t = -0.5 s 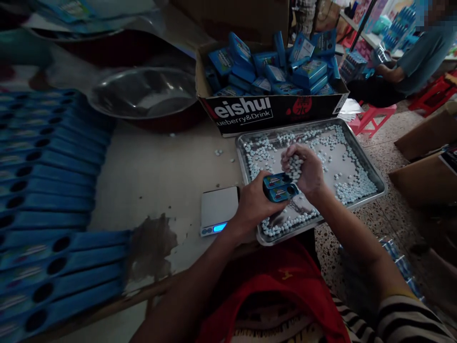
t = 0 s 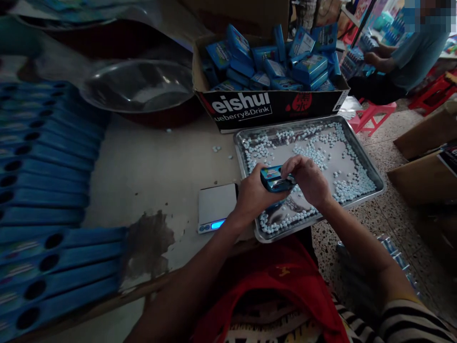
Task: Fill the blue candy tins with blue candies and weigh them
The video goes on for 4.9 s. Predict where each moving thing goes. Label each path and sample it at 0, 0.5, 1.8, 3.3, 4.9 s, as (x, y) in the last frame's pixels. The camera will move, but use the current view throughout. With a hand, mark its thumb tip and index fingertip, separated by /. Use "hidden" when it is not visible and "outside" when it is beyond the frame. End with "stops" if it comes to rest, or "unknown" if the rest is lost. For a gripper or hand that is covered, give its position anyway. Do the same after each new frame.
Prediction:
blue candy tin: (273, 173) (270, 166) (201, 198) stops
blue candy tin: (278, 185) (287, 179) (269, 142) (173, 159) (173, 159)
left hand: (288, 191)/(271, 173) (292, 187)/(267, 164) (183, 215)/(169, 178) (191, 208)/(171, 183) (197, 211)/(183, 184)
right hand: (308, 152)/(294, 168) (278, 194)/(289, 177) (261, 154)/(276, 140) (282, 157)/(285, 159) (287, 195)/(285, 174)

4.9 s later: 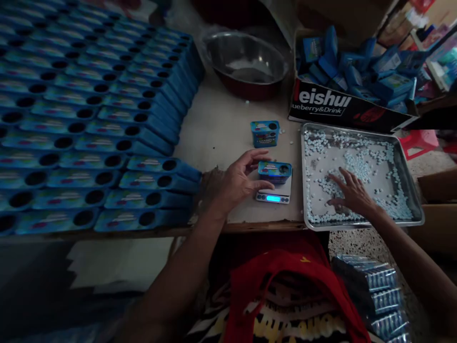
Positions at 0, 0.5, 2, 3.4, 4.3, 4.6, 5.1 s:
blue candy tin: (274, 171) (274, 171) (277, 172) (273, 171) (273, 171) (249, 146) (176, 152)
blue candy tin: (265, 132) (265, 132) (265, 132) (265, 132) (265, 132) (265, 132) (276, 149)
left hand: (275, 181)/(266, 155) (248, 157)/(235, 151) (279, 187)/(282, 159) (251, 179)/(240, 158) (278, 182)/(276, 159) (255, 158)/(259, 140) (193, 157)/(191, 144)

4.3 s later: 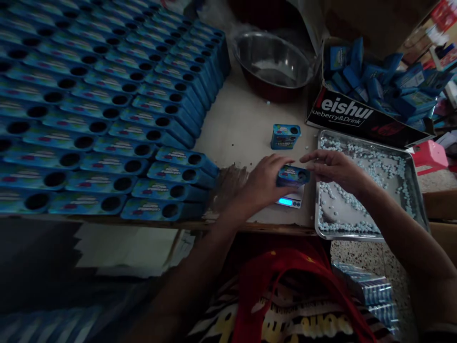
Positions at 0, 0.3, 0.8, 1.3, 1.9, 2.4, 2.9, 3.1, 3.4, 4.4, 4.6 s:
blue candy tin: (293, 176) (275, 151) (203, 148) (200, 148) stops
blue candy tin: (286, 136) (286, 136) (296, 155) (294, 178) stops
left hand: (295, 187)/(296, 165) (277, 162)/(283, 145) (218, 155)/(215, 141) (248, 182)/(250, 160) (256, 184)/(259, 176) (268, 184)/(270, 174) (283, 189)/(282, 161) (282, 189)/(277, 167) (272, 188)/(266, 169) (270, 186)/(265, 169) (277, 182)/(269, 163)
right hand: (303, 167)/(302, 163) (304, 137)/(306, 128) (291, 161)/(296, 151) (321, 172)/(322, 168) (324, 205)/(323, 176) (328, 178)/(335, 182) (357, 165)/(355, 174) (355, 156)/(348, 171) (347, 132)/(326, 154) unknown

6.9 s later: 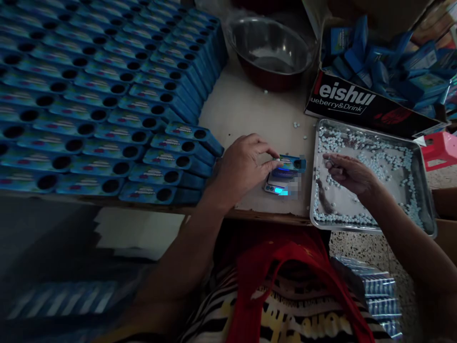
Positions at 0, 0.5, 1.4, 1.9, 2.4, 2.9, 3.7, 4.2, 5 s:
left hand: (279, 162)/(278, 157) (298, 160)/(301, 155) (246, 154)/(244, 149) (256, 156)/(253, 152) (263, 159)/(262, 155) (274, 165)/(269, 161) (266, 165)/(265, 158) (267, 171)/(264, 160) (263, 172)/(260, 159)
right hand: (327, 157)/(326, 156) (321, 158)/(319, 155) (307, 165)/(294, 161) (309, 160)/(298, 161) (329, 186)/(330, 168) (340, 166)/(346, 167) (325, 155)/(324, 154) (290, 158)/(300, 162) (292, 154)/(300, 162)

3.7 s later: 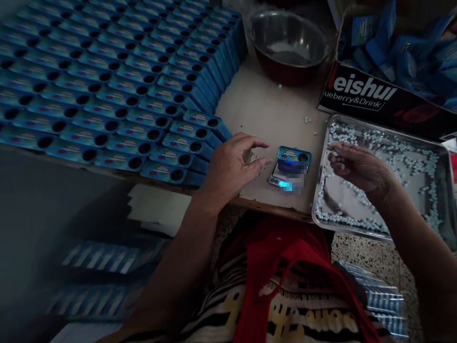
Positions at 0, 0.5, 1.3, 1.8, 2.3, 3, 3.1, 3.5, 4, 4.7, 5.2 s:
left hand: (269, 157)/(269, 150) (270, 163)/(269, 152) (267, 164)/(265, 151) (266, 164)/(266, 151) (267, 163)/(267, 151) (269, 165)/(269, 152) (269, 166)/(269, 152) (268, 165)/(269, 152) (270, 165)/(269, 153) (265, 167)/(268, 154) (268, 169)/(268, 156)
right hand: (330, 150)/(330, 149) (293, 150)/(305, 156) (295, 146)/(303, 156) (299, 152)/(301, 156) (310, 154)/(297, 155) (316, 148)/(300, 151) (313, 146)/(296, 149) (304, 152)/(290, 149) (330, 177)/(327, 170) (333, 180)/(328, 176) (327, 171)/(326, 167)

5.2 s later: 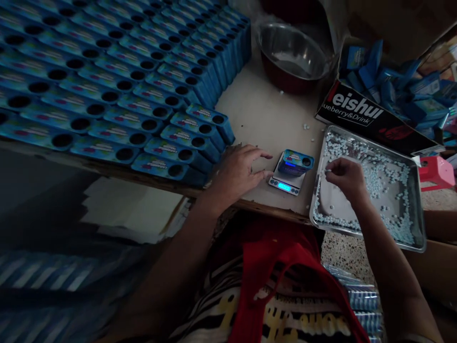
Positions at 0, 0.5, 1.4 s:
left hand: (271, 171)/(272, 158) (271, 169)/(271, 158) (294, 171)/(306, 151)
right hand: (325, 175)/(324, 172) (309, 161)/(304, 160) (345, 175)/(347, 167)

